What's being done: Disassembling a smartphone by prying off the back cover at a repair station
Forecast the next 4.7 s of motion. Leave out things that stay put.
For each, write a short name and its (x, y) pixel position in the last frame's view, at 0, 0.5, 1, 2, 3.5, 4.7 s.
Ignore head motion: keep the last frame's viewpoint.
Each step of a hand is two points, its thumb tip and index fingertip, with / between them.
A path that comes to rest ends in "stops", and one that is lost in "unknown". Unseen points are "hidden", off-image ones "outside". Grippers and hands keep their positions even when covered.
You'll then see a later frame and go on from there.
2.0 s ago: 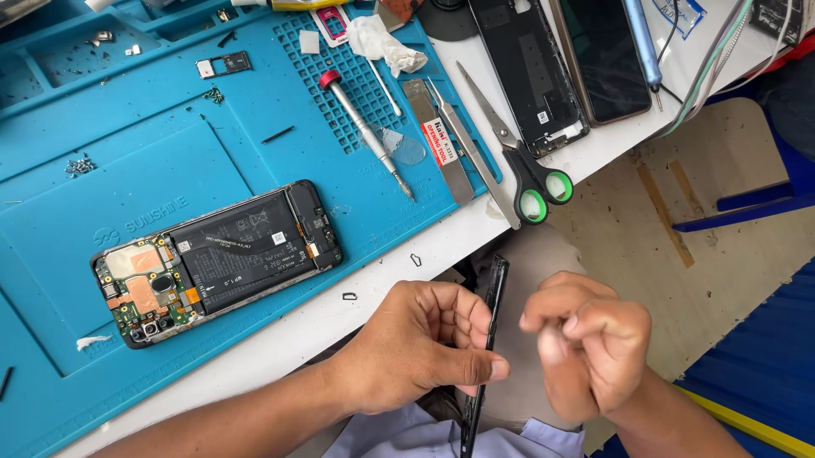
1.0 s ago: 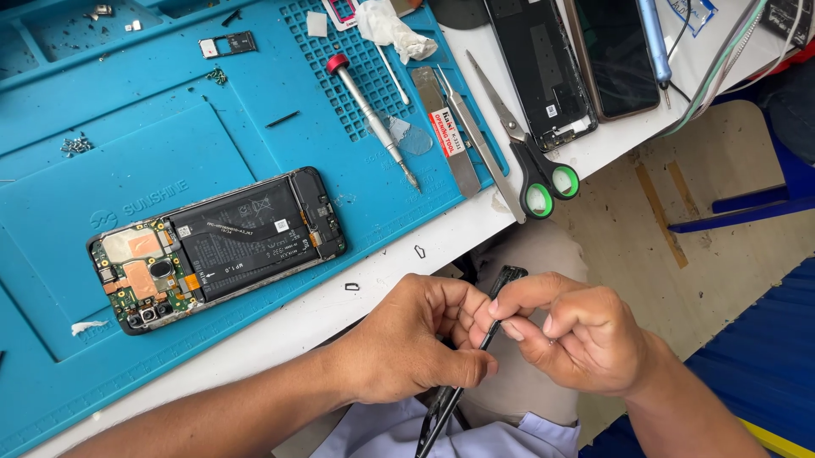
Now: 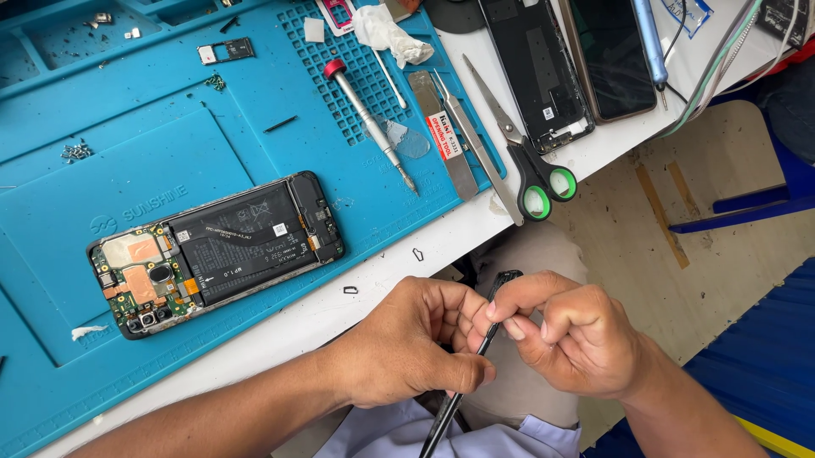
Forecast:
black phone mid-frame: (469, 366) (467, 365) (468, 368) (467, 364) (474, 351) (455, 372)
left hand: (494, 379)/(476, 348) (493, 376)/(477, 345) (490, 380)/(474, 346) (481, 377)/(458, 346) (462, 372)/(453, 345) (483, 367)/(473, 336)
right hand: (520, 328)/(559, 333) (514, 329)/(555, 326) (517, 323)/(554, 324) (515, 327)/(545, 320) (523, 323)/(553, 323) (505, 327)/(543, 302)

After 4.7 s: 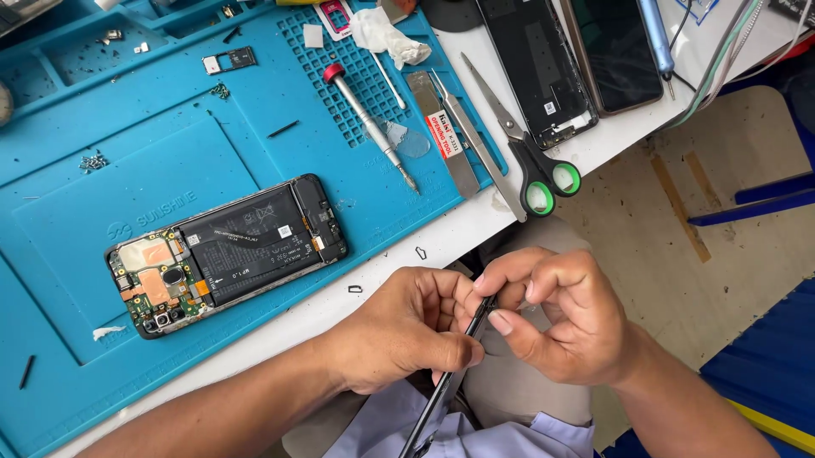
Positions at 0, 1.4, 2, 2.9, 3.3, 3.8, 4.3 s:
black phone mid-frame: (451, 366) (454, 365) (454, 366) (457, 366) (455, 365) (456, 364) (468, 354)
right hand: (501, 320)/(537, 295) (504, 312)/(541, 304) (506, 312)/(540, 305) (501, 314)/(537, 305) (502, 306)/(536, 304) (511, 303)/(534, 304) (508, 320)/(560, 322)

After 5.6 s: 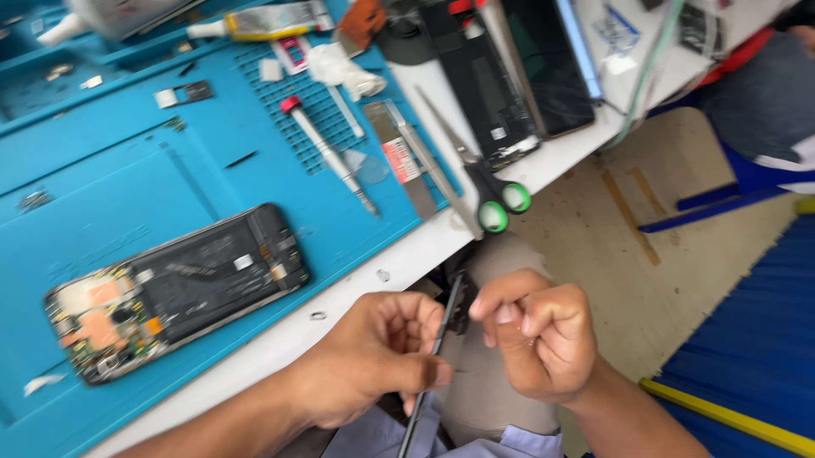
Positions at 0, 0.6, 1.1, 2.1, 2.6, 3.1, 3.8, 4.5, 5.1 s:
black phone mid-frame: (433, 366) (445, 359) (438, 358) (441, 338) (441, 338) (442, 336) (441, 338) (442, 364) (436, 386)
left hand: (454, 376)/(429, 352) (461, 376)/(430, 355) (459, 376)/(441, 345) (465, 368)/(452, 348) (466, 365)/(457, 357) (468, 372)/(455, 362) (458, 362)/(452, 367) (469, 368)/(456, 371) (455, 372)/(446, 364)
right hand: (509, 311)/(536, 325) (570, 332)/(536, 289) (532, 331)/(511, 313) (474, 345)/(472, 333) (469, 343)/(473, 338) (470, 347)/(473, 338) (471, 343)/(472, 340) (475, 347)/(476, 332) (477, 347)/(483, 341)

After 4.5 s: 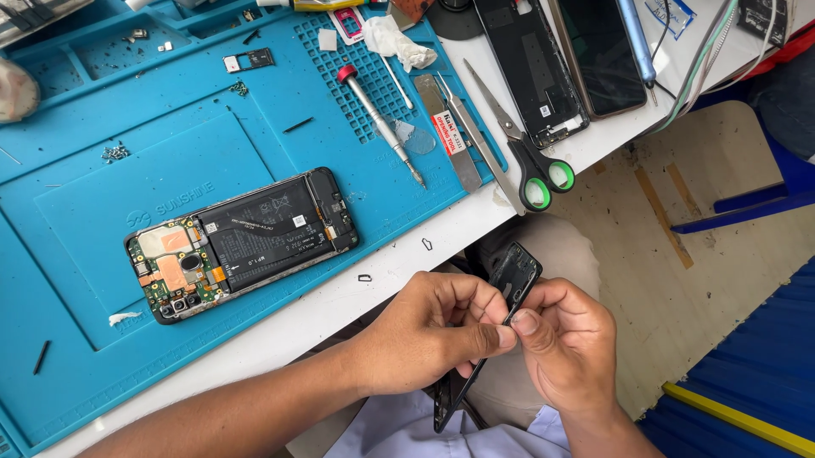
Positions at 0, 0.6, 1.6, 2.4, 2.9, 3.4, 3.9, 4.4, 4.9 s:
black phone mid-frame: (488, 333) (482, 352) (480, 330) (501, 327) (490, 321) (486, 325) (498, 318) (553, 315) (527, 356)
left hand: (517, 336)/(503, 339) (505, 338)/(494, 331) (462, 317)/(505, 295) (507, 347)/(463, 305) (502, 331)/(483, 297) (507, 338)/(488, 309) (512, 348)/(506, 319) (505, 322)/(490, 285) (494, 322)/(485, 334)
right hand: (521, 320)/(520, 307) (524, 319)/(528, 314) (534, 343)/(507, 289) (527, 331)/(519, 299) (508, 313)/(504, 266) (512, 386)/(496, 268) (489, 384)/(494, 274) (591, 361)/(570, 331) (738, 352)/(601, 265)

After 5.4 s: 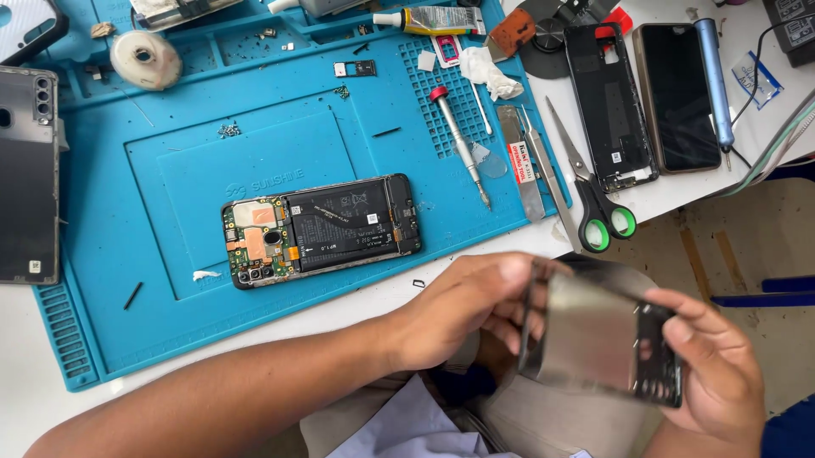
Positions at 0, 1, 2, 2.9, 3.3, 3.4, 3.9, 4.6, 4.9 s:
black phone mid-frame: (601, 333) (669, 305) (571, 198) (637, 226) (693, 254) (707, 260) (651, 239) (643, 241) (642, 241)
small black side-button strip: (386, 131) (390, 131) hidden hidden (612, 305) hidden hidden hidden hidden
left hand: (521, 261)/(567, 278) (570, 365)/(565, 361) (539, 275)/(524, 268) (566, 250)/(584, 239) (576, 281)/(608, 253) (578, 294)/(617, 265) (580, 267)/(605, 264) (580, 256)/(573, 277) (581, 257)/(576, 274)
right hand: (674, 329)/(653, 297) (394, 135)/(399, 117) (745, 198)/(711, 210) (589, 284)/(588, 274) (640, 293)/(636, 285) (640, 298)/(641, 292) (610, 306)/(609, 297) (594, 305)/(597, 297) (593, 303)/(598, 295)

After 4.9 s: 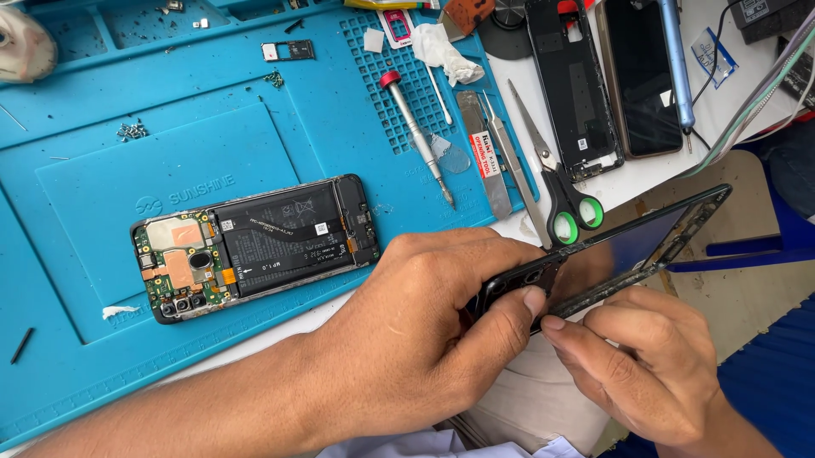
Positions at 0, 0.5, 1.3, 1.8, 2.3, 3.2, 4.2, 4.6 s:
black phone mid-frame: (604, 261) (611, 268) (691, 323) (659, 268) (672, 257) (712, 274) (655, 235) (647, 239)
left hand: (537, 295)/(533, 311) (534, 307)/(560, 304) (570, 367)/(621, 342) (569, 358)/(589, 333) (559, 335)/(556, 340) (550, 341)/(579, 310) (601, 342)/(599, 311) (573, 302)/(579, 291)
right hand: (554, 320)/(559, 312) (548, 322)/(554, 320) (581, 359)/(592, 364) (597, 328)/(607, 335) (594, 305)/(590, 310) (647, 349)/(665, 340) (695, 268)/(676, 262) (682, 272)/(657, 265)

